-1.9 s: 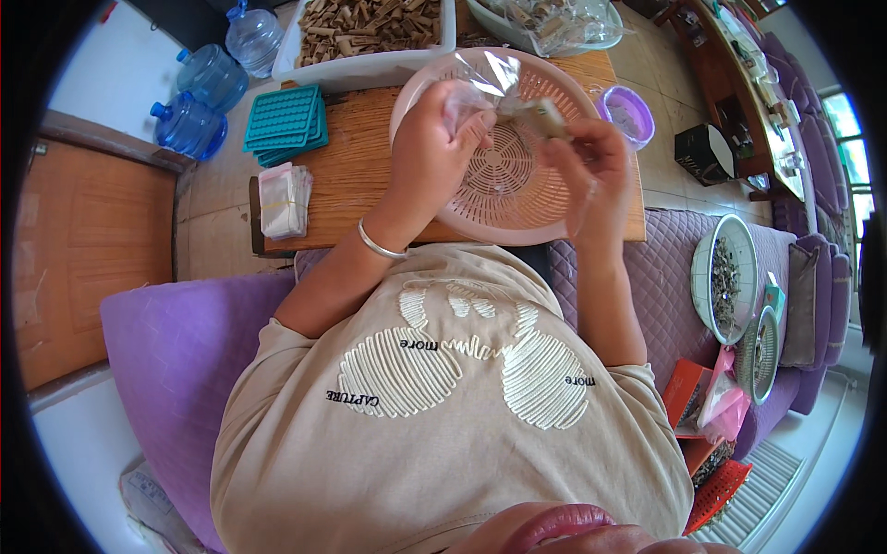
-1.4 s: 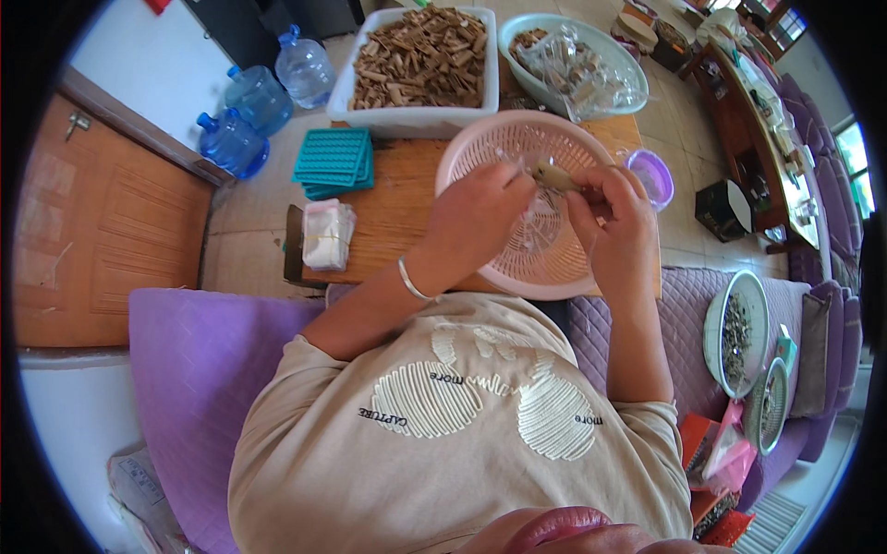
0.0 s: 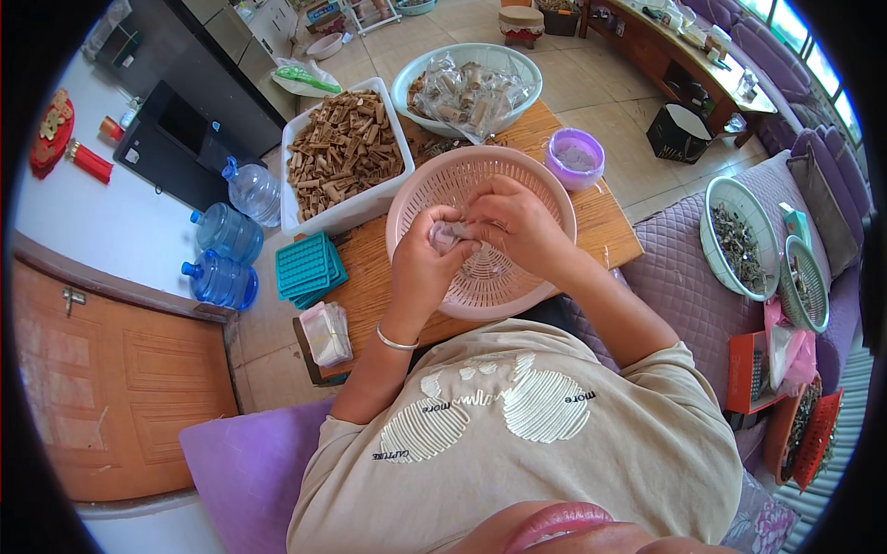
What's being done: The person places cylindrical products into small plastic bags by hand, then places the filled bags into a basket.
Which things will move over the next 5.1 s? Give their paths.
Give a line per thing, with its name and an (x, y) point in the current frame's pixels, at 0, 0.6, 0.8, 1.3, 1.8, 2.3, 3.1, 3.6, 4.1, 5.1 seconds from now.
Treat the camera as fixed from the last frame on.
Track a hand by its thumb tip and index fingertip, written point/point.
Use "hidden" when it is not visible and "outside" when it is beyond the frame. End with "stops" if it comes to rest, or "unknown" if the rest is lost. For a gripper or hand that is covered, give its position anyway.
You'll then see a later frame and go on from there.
bunch of clear plastic bags: (443, 237) (453, 242) (454, 246) (455, 265) (444, 245) (439, 241) (448, 231) (449, 257) (427, 265) (443, 263)
small clear plastic bag: (471, 242) (487, 248) (482, 253) (483, 275) (495, 261) (501, 252) (500, 249) (490, 268) (487, 270) hidden
brown cylindrical product: hidden (484, 255) (485, 264) (488, 284) (492, 265) (499, 258) (496, 257) (487, 274) (487, 278) hidden
left hand: (479, 246)/(457, 218) (486, 257)/(466, 216) (483, 260)/(461, 208) (485, 280)/(466, 227) (475, 252)/(462, 228) (470, 242)/(467, 234) (487, 238)/(484, 231) (481, 256)/(477, 245) (461, 267)/(460, 262) (452, 238)/(460, 218)
right hand: (474, 234)/(476, 220) (489, 230)/(496, 220) (486, 244)/(489, 235) (523, 202)/(524, 191) (499, 247)/(506, 242) (514, 242)/(520, 216) (515, 234)/(515, 211) (509, 245)/(507, 228) (509, 238)/(506, 233) (475, 241)/(473, 243)

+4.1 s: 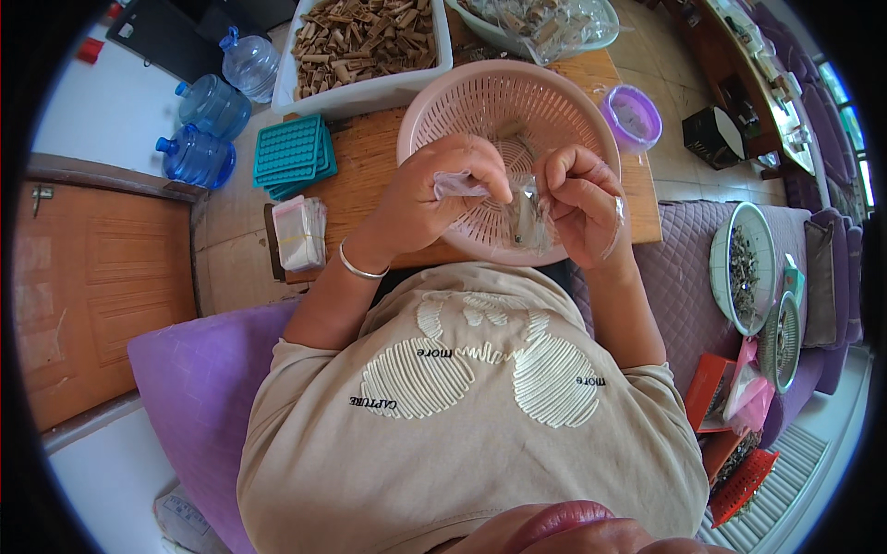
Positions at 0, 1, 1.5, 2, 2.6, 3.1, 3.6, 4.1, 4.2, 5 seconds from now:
bunch of clear plastic bags: (455, 184) (470, 185) (431, 165) (424, 167) (463, 194) (431, 192) (413, 158) (421, 171) stops
small clear plastic bag: hidden (516, 139) (519, 145) (497, 176) (493, 208) (485, 166) (434, 117) (457, 114) (460, 115) (470, 117)
brown cylindrical product: hidden hidden hidden (505, 131) (505, 131) (505, 131) (519, 103) (527, 162) (533, 156) (524, 212)
left hand: (497, 199)/(498, 193) (491, 159)/(505, 138) (466, 154)/(471, 134) (473, 177)/(479, 144) (488, 210)/(483, 194) (467, 204)/(464, 195) (456, 151)/(439, 139) (447, 143)/(445, 137) (451, 148)/(445, 140) (464, 156)/(441, 143)
right hand: (561, 183)/(561, 176) (514, 171)/(509, 171) (515, 176)/(521, 154) (510, 199)/(527, 145) (496, 257)/(521, 182) (521, 135)/(515, 119) (520, 124)/(508, 99) (521, 175)/(523, 142) (525, 170)/(528, 137) (507, 215)/(504, 195)

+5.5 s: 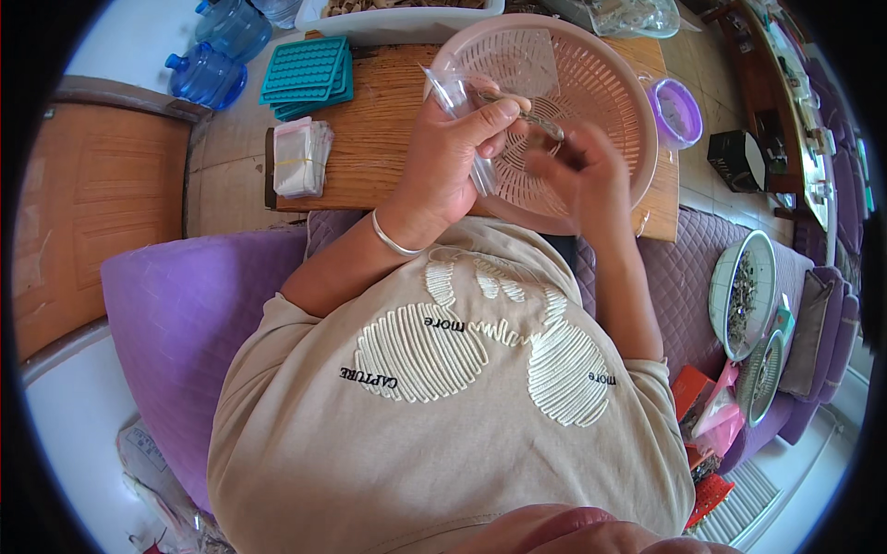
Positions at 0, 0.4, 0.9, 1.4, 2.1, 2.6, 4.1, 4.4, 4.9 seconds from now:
bunch of clear plastic bags: (462, 122) (459, 107) hidden hidden (510, 108) (501, 111) (486, 133) (495, 138) (486, 138)
small clear plastic bag: (524, 62) (525, 72) (526, 116) (520, 107) (532, 134) (535, 142) (535, 150) (526, 159) (535, 162)
brown cylindrical product: (565, 152) (546, 119) (550, 84) (550, 96) (542, 132) (536, 153) (519, 168) (521, 173) (523, 177)
left hand: (502, 104)/(488, 86) (513, 112)/(496, 94) (504, 125)/(506, 111) (513, 118)/(512, 93) (542, 139)/(526, 83) (542, 157)/(540, 99) (533, 165)/(542, 114) (534, 169)/(531, 86) (539, 180)/(530, 105)
right hand: (532, 160)/(539, 133) (555, 139)/(570, 114) (576, 115)/(583, 91) (575, 121)/(570, 89) (556, 111)/(550, 93) (551, 113)/(557, 102) (583, 113)/(584, 93) (555, 133)/(554, 117) (628, 119)/(633, 111)

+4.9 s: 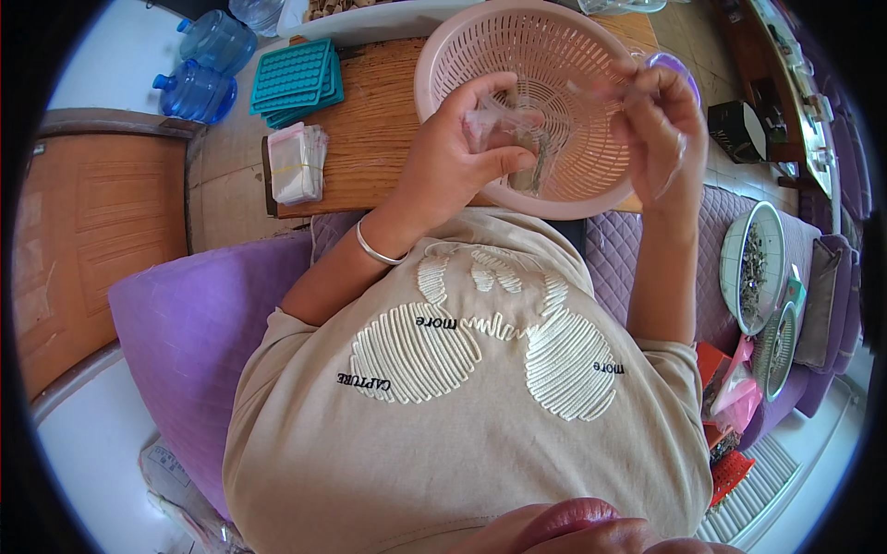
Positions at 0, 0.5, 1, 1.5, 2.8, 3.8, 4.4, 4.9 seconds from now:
bunch of clear plastic bags: (482, 129) (476, 120) (462, 140) (449, 77) (442, 102) (476, 150) (459, 206) (357, 171)
small clear plastic bag: (535, 150) (536, 139) (541, 156) (586, 45) hidden hidden hidden hidden
brown cylindrical product: (524, 166) (530, 154) (536, 170) (583, 47) hidden hidden hidden hidden
small clear plastic bag: hidden hidden hidden hidden (533, 108) (527, 172) (501, 191) (375, 98)
left hand: (540, 168)/(525, 92) (533, 144)/(523, 123) (514, 144)/(510, 137) (499, 87)/(507, 80) (509, 108)/(497, 85) (513, 171)/(521, 159) (493, 222)/(499, 201) (402, 143)/(404, 139)
right hand: (626, 99)/(631, 90) (562, 136)/(569, 124) (577, 131)/(582, 118) (626, 29)/(629, 29) (546, 141)/(563, 115) (531, 194)/(533, 111) (542, 242)/(553, 228) (613, 65)/(595, 41)

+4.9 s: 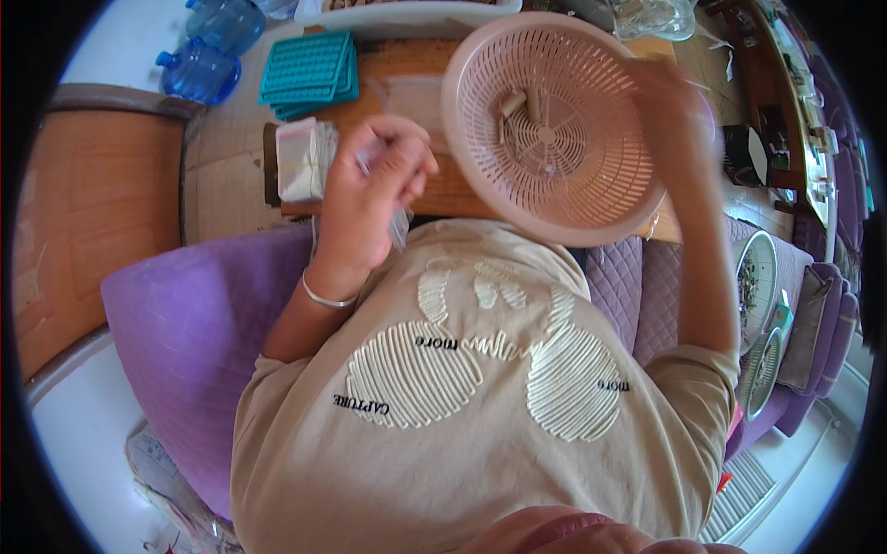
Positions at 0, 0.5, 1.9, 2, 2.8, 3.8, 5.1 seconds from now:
bunch of clear plastic bags: (381, 180) (409, 142) hidden hidden hidden (544, 108) (533, 136)
small clear plastic bag: (409, 104) (415, 61) hidden hidden (568, 107) (564, 147) (587, 159)
brown cylindrical product: (511, 104) (566, 86) (608, 83) (610, 78) (577, 104) hidden (578, 167)
left hand: (433, 157)/(434, 151) (452, 107)/(442, 87) (562, 103)/(553, 86) (562, 99)/(553, 81) (574, 133)/(578, 77) (581, 150)/(580, 88) (581, 165)/(596, 124)
right hand: (647, 98)/(632, 70) (572, 99)/(558, 80) (620, 107)/(635, 89) (617, 105)/(628, 86) (593, 116)/(606, 95) (593, 122)/(581, 103) (638, 121)/(643, 114)

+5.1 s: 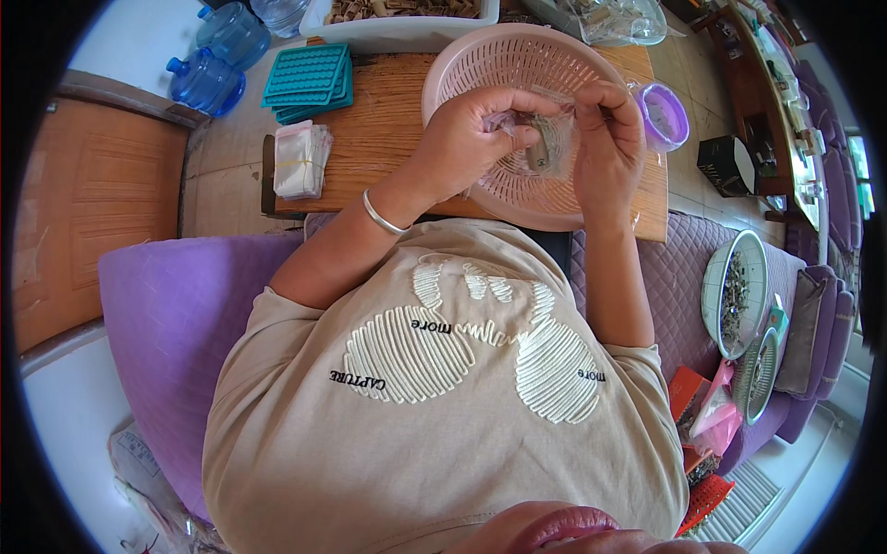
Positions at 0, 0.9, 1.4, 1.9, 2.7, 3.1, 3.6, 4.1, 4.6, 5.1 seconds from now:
bunch of clear plastic bags: (495, 125) (499, 141) (500, 141) (480, 147) (462, 128) (463, 126) (460, 121) (457, 115) (498, 216) (494, 143)
small clear plastic bag: (546, 141) (545, 159) (536, 164) (546, 157) (534, 144) (532, 146) (533, 169) (551, 132) hidden hidden
brown cylindrical product: (536, 147) (531, 175) (526, 175) (534, 172) (523, 160) (519, 165) (522, 180) (548, 140) hidden hidden
left hand: (540, 146)/(551, 110) (543, 174)/(544, 84) (545, 179)/(539, 80) (541, 170)/(530, 102) (517, 130)/(515, 112) (517, 131)/(515, 113) (502, 150)/(516, 144) (489, 110)/(498, 119) (525, 217)/(546, 181) (527, 125)/(540, 93)
right hand: (590, 103)/(592, 95) (642, 94)/(645, 85) (568, 124)/(572, 110) (597, 148)/(599, 141) (563, 147)/(578, 118) (559, 149)/(577, 117) (575, 153)/(577, 135) (604, 123)/(602, 119) (655, 16)/(670, 15) (521, 153)/(523, 144)

